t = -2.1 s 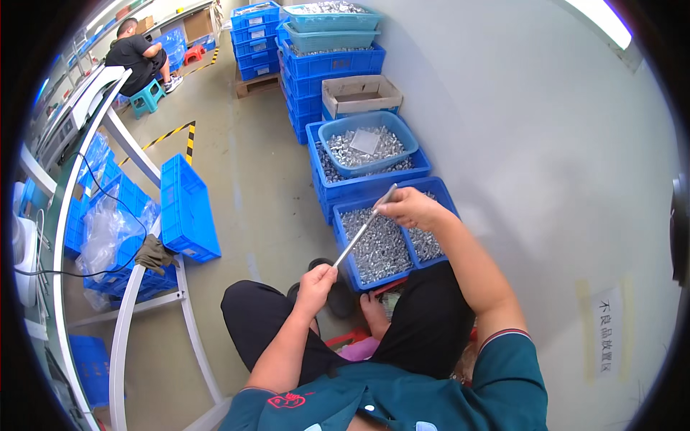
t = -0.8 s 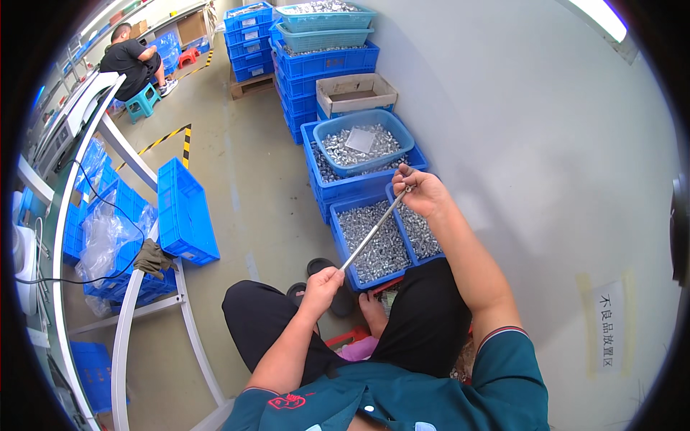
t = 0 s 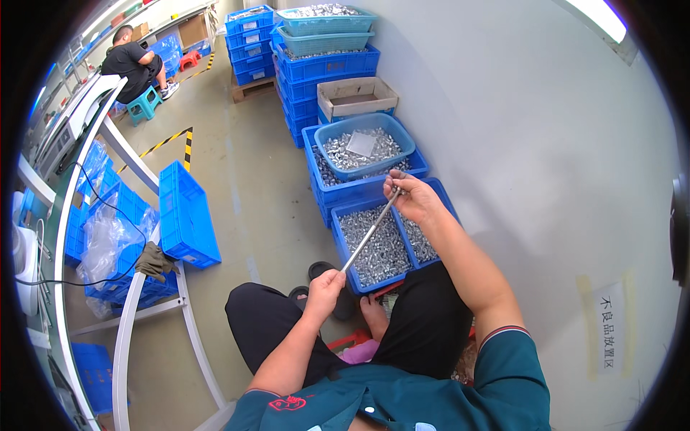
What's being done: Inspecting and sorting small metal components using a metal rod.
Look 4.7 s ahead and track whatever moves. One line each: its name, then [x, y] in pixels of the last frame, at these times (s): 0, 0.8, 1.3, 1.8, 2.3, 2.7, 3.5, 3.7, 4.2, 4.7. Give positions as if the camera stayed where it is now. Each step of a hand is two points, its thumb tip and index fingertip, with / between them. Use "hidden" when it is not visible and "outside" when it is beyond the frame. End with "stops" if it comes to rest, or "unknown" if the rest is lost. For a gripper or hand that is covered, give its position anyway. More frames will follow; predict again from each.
thin metal rod: [371, 230] [363, 226] [358, 221] [360, 227] stops
handful of small silver metal parts: [400, 190] [398, 196] [387, 225] [408, 196] [407, 193] [407, 199] [406, 200] [406, 199] [407, 196] [408, 193]
left hand: [343, 274]/[342, 287] [339, 269]/[340, 282] [335, 267]/[335, 280] [335, 270]/[333, 284] [336, 273]/[335, 288] [336, 273]/[334, 287] stops
right hand: [395, 179]/[393, 173] [390, 178]/[384, 183] [367, 217]/[357, 215] [398, 181]/[392, 182] [402, 176]/[398, 184] [399, 183]/[393, 188] [393, 182]/[388, 188] [391, 186]/[389, 192] [382, 203]/[376, 202] [400, 178]/[393, 184]

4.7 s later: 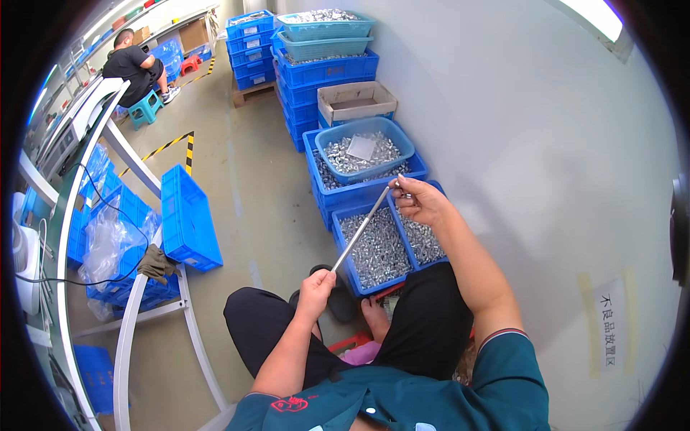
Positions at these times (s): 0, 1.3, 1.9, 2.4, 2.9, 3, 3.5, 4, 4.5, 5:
handful of small silver metal parts: [406, 195] [404, 210] [400, 195] [400, 201] [403, 209] [402, 204] [407, 199] [406, 198] [402, 201] [398, 202]
right hand: [399, 180]/[392, 187] [388, 200]/[379, 196] [395, 180]/[386, 180] [390, 180]/[386, 190] [388, 203]/[379, 198] [391, 194]/[382, 193] [398, 180]/[392, 187] [396, 177]/[393, 188] [391, 176]/[389, 192] [387, 183]/[380, 191]

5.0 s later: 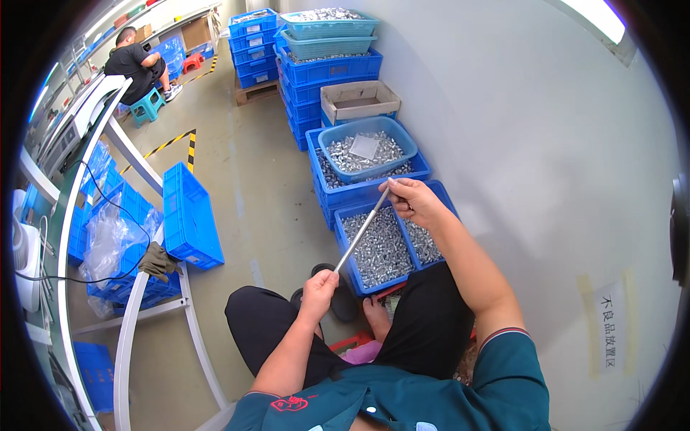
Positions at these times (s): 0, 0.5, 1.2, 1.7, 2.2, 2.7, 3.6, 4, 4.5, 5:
right hand: [391, 182]/[384, 191] [388, 200]/[379, 202] [402, 176]/[396, 187] [396, 180]/[390, 190] [393, 185]/[389, 196] [394, 181]/[384, 190] [395, 198]/[388, 196] [401, 189]/[395, 186] [406, 173]/[401, 186] [394, 181]/[393, 193]

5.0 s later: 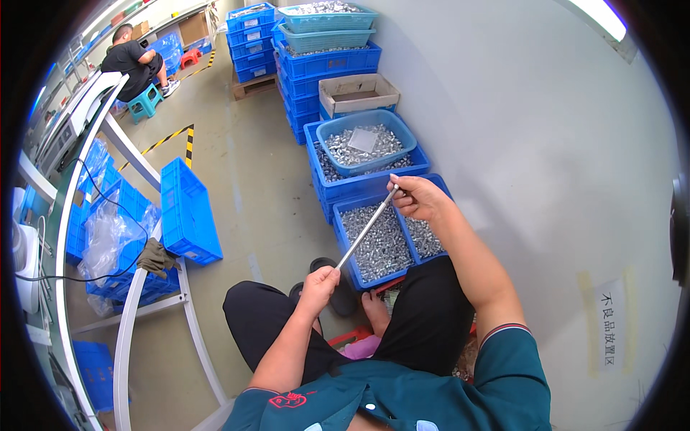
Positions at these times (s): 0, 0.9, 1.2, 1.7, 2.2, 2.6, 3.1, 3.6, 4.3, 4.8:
thin metal rod: [367, 227] [364, 225] [366, 226] [368, 225] [363, 226] [380, 218] [399, 236] [364, 242] [340, 239] [346, 240]
left hand: [337, 269]/[336, 284] [336, 268]/[335, 283] [337, 269]/[336, 283] [338, 269]/[337, 283] [337, 268]/[336, 282] [359, 254]/[357, 268] [376, 273]/[370, 263] [342, 277]/[344, 284] [326, 275]/[331, 285] [331, 275]/[335, 284]
right hand: [393, 175]/[392, 187] [401, 175]/[396, 178] [403, 171]/[398, 181] [401, 175]/[396, 180] [394, 176]/[383, 191] [402, 227]/[395, 214] [401, 246]/[397, 241] [418, 225]/[417, 219] [357, 249]/[361, 228] [359, 254]/[365, 248]

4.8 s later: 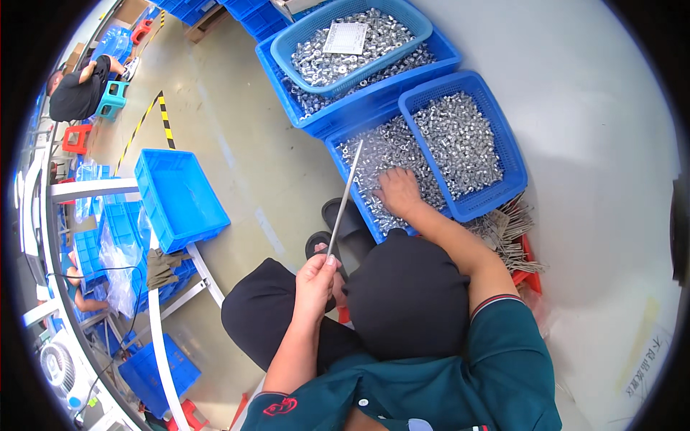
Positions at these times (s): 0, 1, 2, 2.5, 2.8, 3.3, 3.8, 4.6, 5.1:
handful of small silver metal parts: hidden hidden [381, 179] [383, 183] [385, 185] [392, 188] [394, 187] hidden hidden
right hand: [377, 191]/[385, 181] [369, 174]/[368, 168] [378, 182]/[376, 179] [374, 194]/[374, 192] [378, 189]/[378, 186] [386, 188]/[386, 187] [397, 185]/[394, 178] [369, 180]/[369, 169] [393, 196]/[392, 195]

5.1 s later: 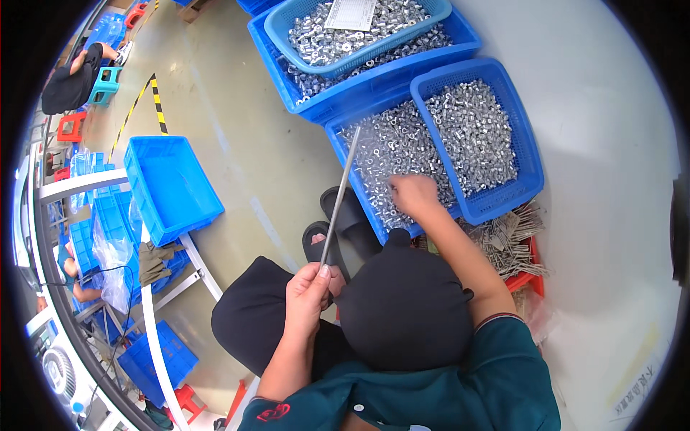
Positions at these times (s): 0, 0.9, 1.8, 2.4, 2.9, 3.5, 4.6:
right hand: [399, 189]/[397, 187] [397, 220]/[393, 210] [411, 194]/[415, 183] [394, 184]/[401, 183] [400, 190]/[405, 184] [381, 183]/[378, 176] [375, 201]/[378, 197]

